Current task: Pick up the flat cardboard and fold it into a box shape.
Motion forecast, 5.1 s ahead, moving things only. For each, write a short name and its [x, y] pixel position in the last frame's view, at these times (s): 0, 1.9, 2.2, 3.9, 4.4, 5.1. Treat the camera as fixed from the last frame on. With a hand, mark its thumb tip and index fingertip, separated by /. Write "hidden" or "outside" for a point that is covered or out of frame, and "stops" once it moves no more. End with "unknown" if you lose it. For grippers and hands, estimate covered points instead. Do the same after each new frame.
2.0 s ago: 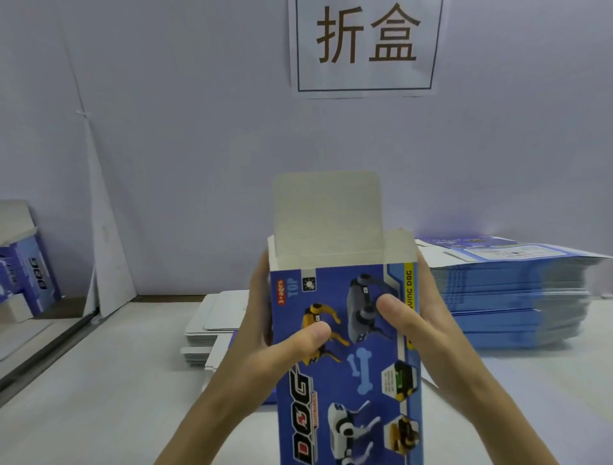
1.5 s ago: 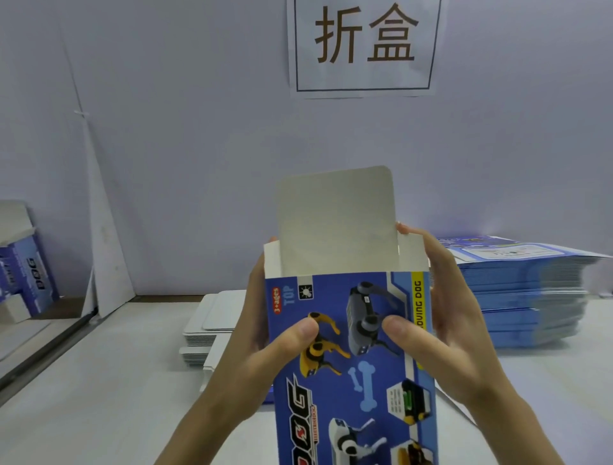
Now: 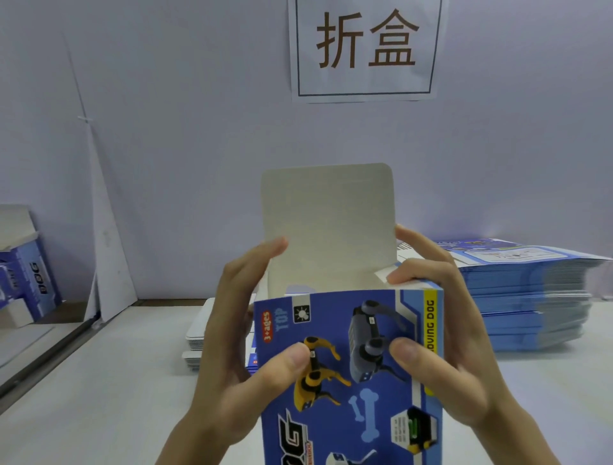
blue toy dog cardboard box: hidden [334, 368] [363, 275] [335, 298] [337, 299] [305, 298]

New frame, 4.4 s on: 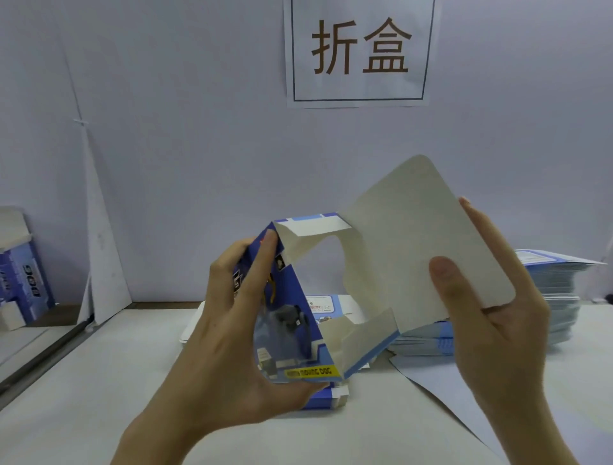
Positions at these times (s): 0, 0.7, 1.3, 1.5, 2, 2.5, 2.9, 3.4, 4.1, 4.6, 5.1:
blue toy dog cardboard box: [326, 302] [295, 301] [288, 310] [291, 314] [298, 323] [291, 320] [286, 310] [282, 313] [279, 319] [276, 322] [277, 330]
left hand: [330, 387]/[276, 226] [320, 386]/[278, 225] [334, 392]/[303, 249] [336, 396]/[310, 256] [342, 399]/[322, 266] [333, 391]/[309, 260] [328, 377]/[300, 251] [339, 376]/[298, 250] [355, 375]/[309, 255] [354, 376]/[310, 255] [356, 387]/[323, 264]
right hand: [442, 256]/[473, 201] [434, 261]/[445, 216] [443, 247]/[409, 231] [407, 268]/[387, 279] [419, 258]/[389, 270] [403, 259]/[388, 289] [408, 272]/[382, 261] [359, 282]/[341, 258] [356, 293]/[335, 249] [332, 319]/[333, 245] [319, 336]/[340, 242]

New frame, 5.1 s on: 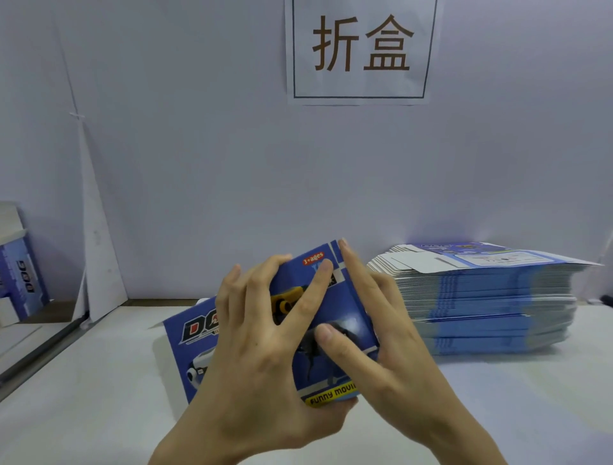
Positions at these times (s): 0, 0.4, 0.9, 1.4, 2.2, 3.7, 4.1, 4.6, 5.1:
blue toy dog cardboard box: [276, 329] [271, 328] [299, 300] [278, 270] [316, 320] [309, 320] [307, 320] [309, 311] [315, 313]
left hand: [356, 387]/[323, 263] [340, 383]/[305, 261] [335, 369]/[318, 263] [291, 316]/[253, 266] [271, 286]/[259, 289] [238, 301]/[255, 289] [237, 287]/[253, 282] [245, 286]/[261, 272] [347, 384]/[251, 259]
right hand: [319, 336]/[341, 241] [320, 344]/[331, 257] [345, 324]/[383, 248] [338, 330]/[363, 276] [380, 290]/[363, 296] [375, 303]/[356, 296] [371, 301]/[354, 298] [373, 293]/[360, 299] [379, 287]/[370, 274]

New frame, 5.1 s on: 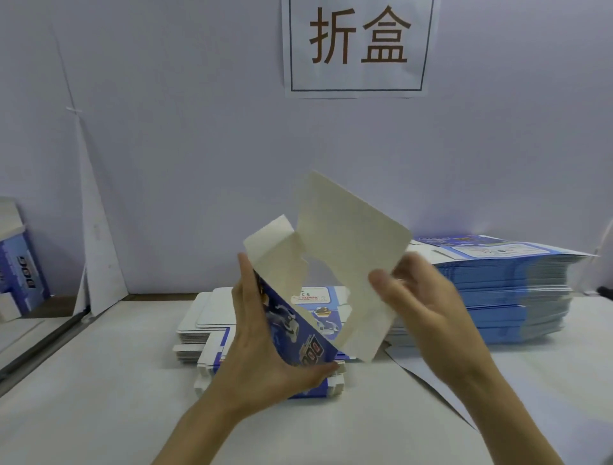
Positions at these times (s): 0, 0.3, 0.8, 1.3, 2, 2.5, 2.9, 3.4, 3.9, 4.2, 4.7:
blue toy dog cardboard box: [311, 302] [326, 314] [324, 314] [315, 317] [329, 325] [331, 329] [334, 330] [313, 317] [333, 298] [316, 298] [303, 297]
left hand: [343, 371]/[247, 250] [349, 382]/[297, 264] [338, 393]/[275, 254] [298, 340]/[273, 265] [342, 393]/[288, 266] [343, 399]/[289, 271] [345, 400]/[293, 270] [337, 364]/[262, 247] [271, 281]/[275, 268] [315, 303]/[288, 268] [280, 293]/[274, 280]
right hand: [373, 276]/[365, 264] [408, 253]/[384, 251] [426, 255]/[403, 252] [356, 307]/[338, 308] [418, 265]/[420, 248] [435, 243]/[413, 248] [417, 273]/[409, 262] [432, 243]/[421, 234] [342, 309]/[334, 296] [330, 317]/[339, 270] [341, 319]/[344, 267]

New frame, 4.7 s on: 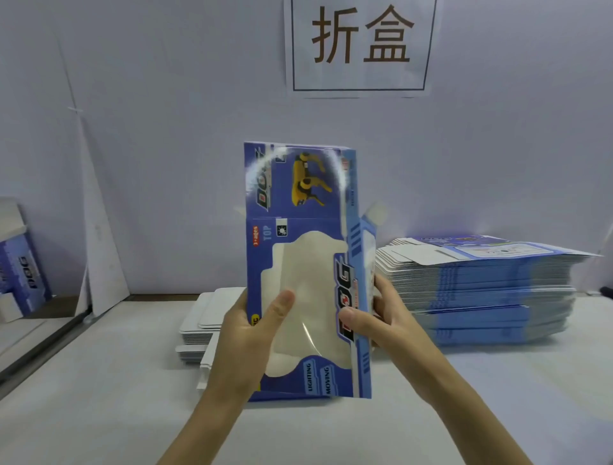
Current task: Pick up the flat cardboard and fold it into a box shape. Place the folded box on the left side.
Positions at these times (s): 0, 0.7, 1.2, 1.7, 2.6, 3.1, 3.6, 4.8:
blue toy dog cardboard box: [308, 297] [336, 274] [313, 265] [332, 285] [150, 269] [142, 282] [124, 293] outside
left hand: [285, 293]/[279, 280] [303, 302]/[273, 259] [290, 317]/[291, 277] [291, 345]/[293, 289] [185, 302]/[158, 328] [189, 282]/[136, 268] [196, 262]/[176, 268] outside
right hand: [348, 320]/[349, 267] [343, 294]/[374, 259] [349, 284]/[388, 240] [365, 278]/[355, 263] [342, 324]/[330, 313] [289, 354]/[290, 373] [310, 360]/[306, 362] [297, 354]/[284, 334]

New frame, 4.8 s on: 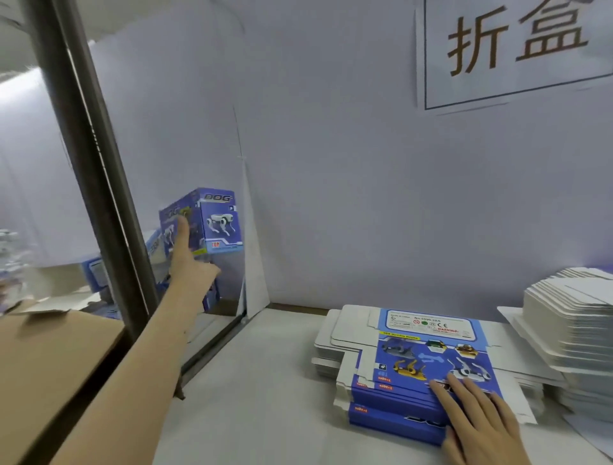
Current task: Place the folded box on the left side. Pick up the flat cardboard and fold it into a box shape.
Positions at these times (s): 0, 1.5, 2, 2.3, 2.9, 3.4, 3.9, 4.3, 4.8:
blue toy dog cardboard box: [201, 223] hidden [99, 221] hidden hidden hidden hidden hidden hidden
blue toy dog cardboard box: [429, 355] [429, 355] [429, 355] [431, 362] [437, 251] [512, 285] [498, 298] [506, 323] [502, 333]

